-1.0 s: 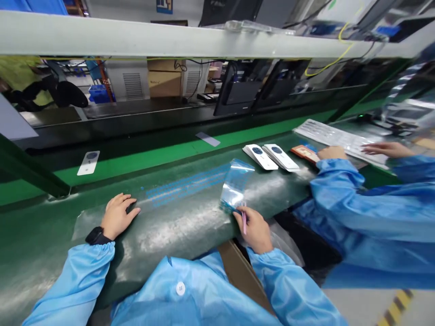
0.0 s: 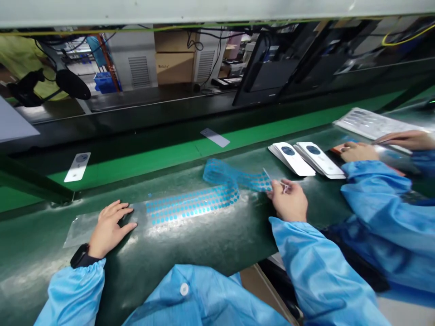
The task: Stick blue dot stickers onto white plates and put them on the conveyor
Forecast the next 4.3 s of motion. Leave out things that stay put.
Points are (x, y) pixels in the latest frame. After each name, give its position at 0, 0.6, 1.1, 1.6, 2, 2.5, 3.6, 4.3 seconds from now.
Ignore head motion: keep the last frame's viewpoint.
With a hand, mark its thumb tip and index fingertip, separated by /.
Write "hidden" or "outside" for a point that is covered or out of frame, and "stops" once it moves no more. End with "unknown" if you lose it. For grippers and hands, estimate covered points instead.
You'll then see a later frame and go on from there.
pink tweezers: (283, 188) (229, 177) (270, 168) (244, 178) (221, 186) (190, 185) (182, 140) (182, 253)
white plate with round window: (215, 137) (215, 137) (215, 137) (215, 137) (215, 137) (215, 137) (173, 141) (171, 246)
left hand: (135, 222)/(132, 212) (135, 221)/(134, 212) (136, 222)/(136, 213) (135, 221)/(135, 214) (135, 221)/(132, 215) (147, 213)/(142, 211) (145, 209)/(146, 208) (146, 211)/(149, 205)
right hand: (270, 180)/(279, 182) (214, 186)/(223, 170) (254, 162)/(260, 158) unknown

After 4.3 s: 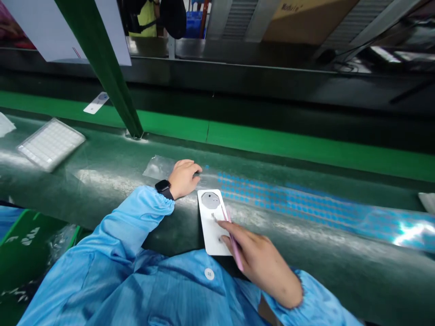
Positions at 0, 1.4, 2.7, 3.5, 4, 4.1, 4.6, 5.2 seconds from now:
pink tweezers: (232, 237) (249, 143) (245, 164) (241, 164) (251, 163) (248, 170) (240, 183) (237, 183)
blue dot sticker: hidden hidden hidden (222, 180) (226, 181) (223, 188) (218, 200) (216, 200)
left hand: (197, 178)/(201, 173) (203, 186)/(205, 186) (203, 186)/(205, 181) (203, 186)/(204, 181) (206, 187)/(203, 182) (209, 199)/(202, 188) (207, 212)/(211, 197) (206, 211)/(210, 201)
right hand: (228, 235)/(217, 222) (248, 138)/(242, 136) (230, 166)/(231, 172) (222, 168)/(229, 173) (236, 165)/(238, 173) (234, 170)/(237, 179) (224, 185)/(227, 192) (217, 185)/(223, 191)

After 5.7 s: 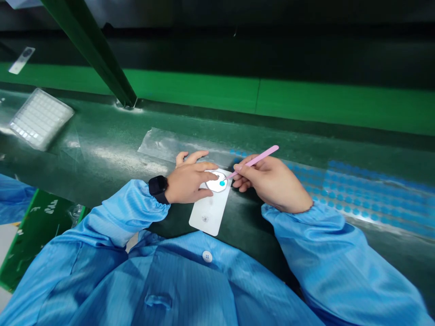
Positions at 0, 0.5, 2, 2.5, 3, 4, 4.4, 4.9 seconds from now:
pink tweezers: (254, 161) (254, 162) (253, 160) (269, 168) (258, 197) (250, 206) stops
right hand: (226, 164)/(234, 171) (230, 167)/(233, 172) (230, 165)/(234, 170) (237, 170)/(241, 177) (233, 189)/(234, 195) (232, 193)/(227, 195) (232, 192)/(229, 195) (233, 194)/(232, 199)

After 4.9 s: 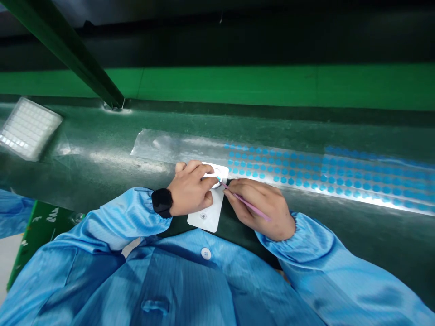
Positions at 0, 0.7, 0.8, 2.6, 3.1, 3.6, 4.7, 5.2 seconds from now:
pink tweezers: (247, 203) (247, 198) (247, 198) hidden hidden (270, 160) hidden (305, 64)
white plate with round window: (209, 197) (209, 198) (209, 198) (181, 63) (100, 68) stops
left hand: (208, 191)/(216, 182) (206, 189)/(210, 185) (207, 190)/(209, 183) (215, 71)/(216, 78) unknown

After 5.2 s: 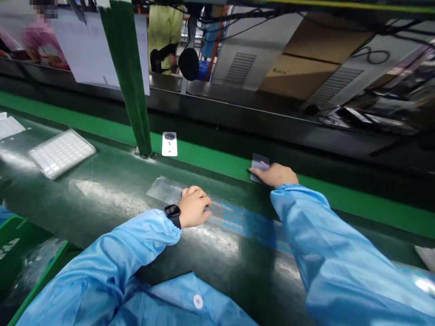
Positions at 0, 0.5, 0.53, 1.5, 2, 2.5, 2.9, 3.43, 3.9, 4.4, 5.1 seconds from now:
pink tweezers: (265, 165) (277, 166) (278, 166) (261, 193) (247, 192) (244, 191) (249, 191) (245, 218) stops
white plate with round window: (260, 168) (255, 172) (255, 172) (214, 249) (214, 249) (213, 249) (204, 245) stops
blue dot sticker: hidden hidden hidden hidden hidden (223, 201) (227, 201) (217, 227) stops
left hand: (210, 214)/(209, 209) (210, 212)/(209, 208) (210, 212)/(209, 208) (209, 218)/(212, 217) (210, 219)/(214, 221) (208, 218)/(215, 221) (209, 217)/(215, 219) (211, 240)/(212, 220) stops

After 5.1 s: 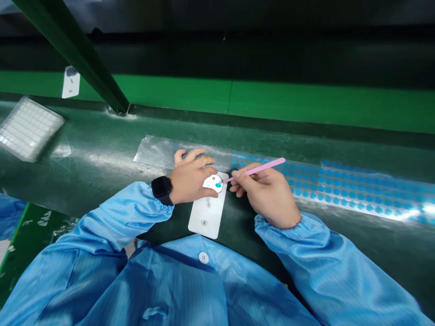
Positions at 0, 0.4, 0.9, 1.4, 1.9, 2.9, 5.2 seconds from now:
left hand: (215, 196)/(215, 176) (215, 195)/(215, 176) (215, 195)/(214, 176) (215, 194)/(214, 178) (216, 195)/(214, 189) (218, 192)/(215, 188) (219, 197)/(215, 181)

